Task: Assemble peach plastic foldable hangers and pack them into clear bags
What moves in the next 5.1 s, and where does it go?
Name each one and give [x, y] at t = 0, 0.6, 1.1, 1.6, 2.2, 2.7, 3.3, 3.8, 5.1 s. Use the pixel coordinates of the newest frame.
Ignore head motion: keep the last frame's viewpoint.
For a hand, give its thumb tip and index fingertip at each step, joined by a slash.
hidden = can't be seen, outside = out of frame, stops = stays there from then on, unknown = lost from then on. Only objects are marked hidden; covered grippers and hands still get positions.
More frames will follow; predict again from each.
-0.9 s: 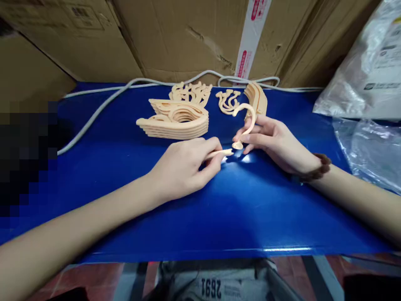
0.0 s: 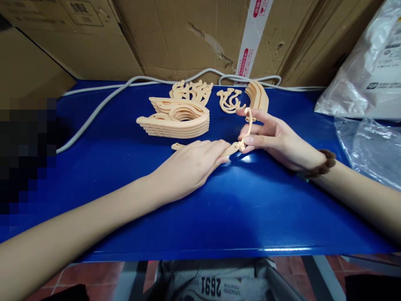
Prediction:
peach hanger hook: [251, 121] [250, 121] [255, 121] [254, 120] [244, 120] [246, 122] [244, 121] [237, 118] [240, 127]
peach curved hanger arm: [227, 152] [226, 153] [226, 154] [226, 157] [210, 173] [212, 176] [210, 175] [206, 172] [205, 175]
peach curved hanger arm: [264, 99] [264, 99] [264, 99] [264, 99] [264, 99] [266, 97] [292, 108] [261, 134] [249, 159]
left hand: [230, 158]/[225, 159] [227, 158]/[222, 154] [224, 159]/[218, 158] [224, 160]/[226, 152] [243, 147]/[241, 153] [245, 153]/[245, 157] [247, 155]/[244, 152] [239, 146]/[240, 146] [239, 149]/[243, 150]
right hand: [242, 141]/[233, 113] [239, 143]/[234, 116] [236, 145]/[234, 114] [235, 149]/[234, 119] [255, 93]/[272, 94] [258, 96]/[269, 96] [288, 106]/[286, 89] [261, 140]/[253, 131] [252, 165]/[242, 156]

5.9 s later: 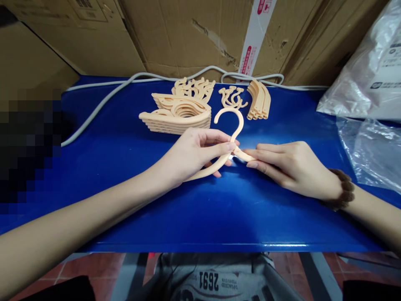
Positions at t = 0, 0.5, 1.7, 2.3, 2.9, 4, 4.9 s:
peach hanger hook: [239, 116] [238, 118] [258, 135] [249, 129] [243, 128] [246, 140] [245, 142]
peach curved hanger arm: [206, 171] [207, 170] [178, 152] [175, 151] [175, 152] [250, 164] [250, 162]
peach curved hanger arm: [246, 157] [245, 159] [259, 165] [257, 138] [252, 134] [248, 129] [251, 134]
left hand: [244, 148]/[240, 149] [242, 148]/[241, 149] [236, 171]/[232, 164] [237, 169]/[225, 166] [239, 169]/[225, 167] [237, 164]/[233, 160] [236, 146]/[236, 139]
right hand: [250, 164]/[236, 157] [249, 165]/[237, 162] [252, 171]/[252, 165] [255, 164]/[266, 142] [254, 168]/[241, 148] [261, 143]/[258, 144] [259, 141]/[255, 143]

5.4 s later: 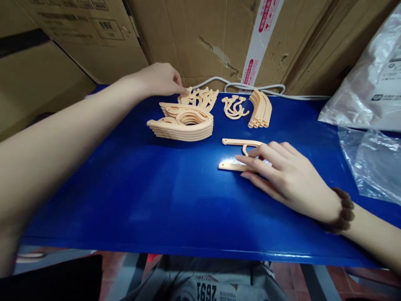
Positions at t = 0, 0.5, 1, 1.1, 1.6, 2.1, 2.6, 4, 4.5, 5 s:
peach hanger hook: [244, 150] [243, 144] [252, 151] [253, 149] [254, 145] [254, 145] [256, 143] [250, 152] [248, 152] [249, 148]
peach curved hanger arm: [237, 167] [236, 174] [236, 171] [236, 170] [239, 166] [240, 167] [241, 167] [242, 173] [243, 173] [240, 172]
peach curved hanger arm: [247, 142] [248, 139] [262, 142] [262, 140] [264, 137] [262, 137] [264, 135] [258, 145] [256, 147] [257, 142]
peach hanger extension clip: hidden [184, 96] [192, 19] [225, 57] [234, 153] [218, 163] [227, 162] [227, 173] [228, 175] [222, 173]
left hand: [189, 93]/[178, 93] [197, 96]/[177, 97] [200, 12]/[195, 12] [222, 62]/[228, 46] [231, 152]/[227, 157] [226, 161]/[213, 172] [226, 162]/[215, 171] [231, 175]/[213, 175] [229, 176]/[216, 174] [226, 175]/[214, 173]
right hand: [246, 171]/[239, 159] [241, 177]/[244, 177] [245, 178]/[244, 172] [246, 176]/[245, 171] [245, 171]/[242, 164] [245, 173]/[242, 166] [246, 172]/[243, 165] [245, 178]/[241, 173] [245, 179]/[239, 173] [243, 176]/[241, 172]

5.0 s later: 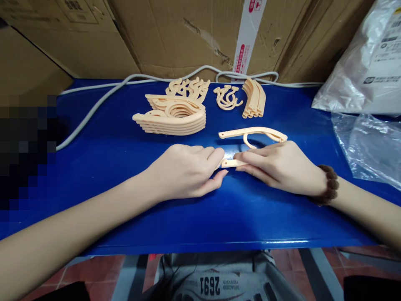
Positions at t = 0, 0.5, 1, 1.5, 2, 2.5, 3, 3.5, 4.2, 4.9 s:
peach hanger hook: [245, 138] [247, 136] [247, 136] [247, 137] [248, 137] [242, 133] [243, 136] [243, 146] [246, 131] [250, 130]
peach curved hanger arm: [237, 163] [237, 162] [237, 161] [238, 163] [237, 162] [240, 154] [248, 157] [248, 176] [244, 176] [240, 176]
peach curved hanger arm: [254, 130] [255, 127] [255, 127] [254, 128] [258, 129] [250, 125] [249, 128] [246, 136] [251, 126] [256, 123]
peach hanger extension clip: [219, 166] [217, 168] [218, 167] [218, 167] [217, 165] [214, 159] [215, 160] [181, 144] [216, 136] [230, 153]
left hand: [223, 167]/[210, 166] [222, 168]/[212, 169] [224, 169]/[214, 169] [224, 166]/[212, 169] [217, 162]/[210, 168] [215, 158]/[211, 159] [214, 158]/[210, 162] [211, 178]/[211, 182] [217, 165]/[219, 173] [219, 165]/[221, 171]
right hand: [240, 167]/[238, 163] [241, 166]/[236, 161] [242, 165]/[235, 158] [243, 166]/[230, 156] [250, 168]/[229, 150] [254, 156]/[243, 147] [258, 137]/[251, 141] [253, 147]/[247, 147] [255, 142]/[249, 139] [257, 141]/[254, 142]

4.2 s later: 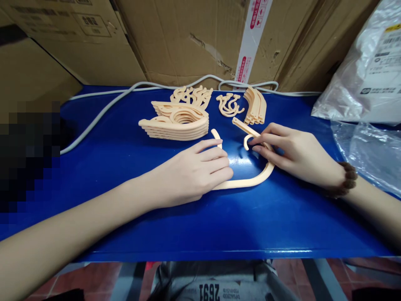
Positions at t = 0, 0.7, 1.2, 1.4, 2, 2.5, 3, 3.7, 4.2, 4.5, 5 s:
peach hanger hook: [247, 138] [251, 136] [252, 136] [251, 136] [251, 137] [249, 138] [250, 139] [245, 147] [237, 162] [227, 165] [221, 166]
peach curved hanger arm: [246, 182] [242, 182] [239, 182] [238, 183] [237, 182] [238, 181] [239, 179] [238, 178] [227, 178] [212, 172] [219, 152]
peach curved hanger arm: [253, 133] [257, 131] [259, 129] [260, 129] [259, 130] [258, 131] [258, 132] [254, 140] [251, 167] [236, 183] [221, 177]
peach hanger extension clip: [219, 142] [231, 160] [232, 160] [233, 163] [234, 161] [236, 163] [239, 171] [236, 163] [233, 157] [229, 154] [226, 156]
left hand: [219, 170]/[221, 179] [221, 171]/[223, 176] [215, 166]/[232, 173] [221, 170]/[235, 174] [207, 163]/[238, 170] [227, 181]/[234, 174] [224, 178]/[244, 165] [219, 169]/[242, 159] [220, 164]/[228, 151] [225, 170]/[226, 160] [216, 158]/[219, 158]
right hand: [257, 149]/[250, 146] [258, 148]/[255, 148] [257, 147]/[261, 151] [257, 146]/[256, 148] [257, 146]/[258, 150] [255, 147]/[261, 152] [254, 148]/[261, 153] [252, 156]/[256, 159] [247, 183]/[245, 172] [244, 181]/[235, 181] [245, 173]/[245, 167]

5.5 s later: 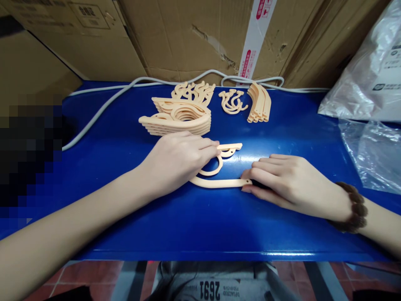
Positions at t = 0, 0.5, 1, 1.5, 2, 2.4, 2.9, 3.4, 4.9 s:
peach curved hanger arm: [221, 148] [222, 147] [238, 145] [238, 145] [237, 145] [236, 146] [234, 144] [230, 135] [231, 137]
peach curved hanger arm: [219, 184] [219, 183] [231, 182] [232, 182] [231, 182] [230, 182] [233, 180] [236, 168] [237, 167]
peach hanger extension clip: hidden hidden hidden hidden [194, 92] [229, 62] [270, 134] [255, 156] [251, 158]
left hand: [215, 152]/[215, 153] [215, 153]/[220, 152] [239, 186]/[234, 176] [237, 186]/[233, 175] [237, 186]/[233, 176] [237, 190]/[232, 178] [236, 184]/[231, 179] [235, 173]/[232, 170] [235, 174]/[233, 171]
right hand: [246, 186]/[246, 184] [249, 182]/[245, 172] [227, 97]/[231, 100] [190, 83]/[196, 77] [183, 71]/[186, 75] [223, 51]/[224, 62] [271, 124]/[260, 145] [257, 159]/[264, 173] [252, 168]/[252, 160]

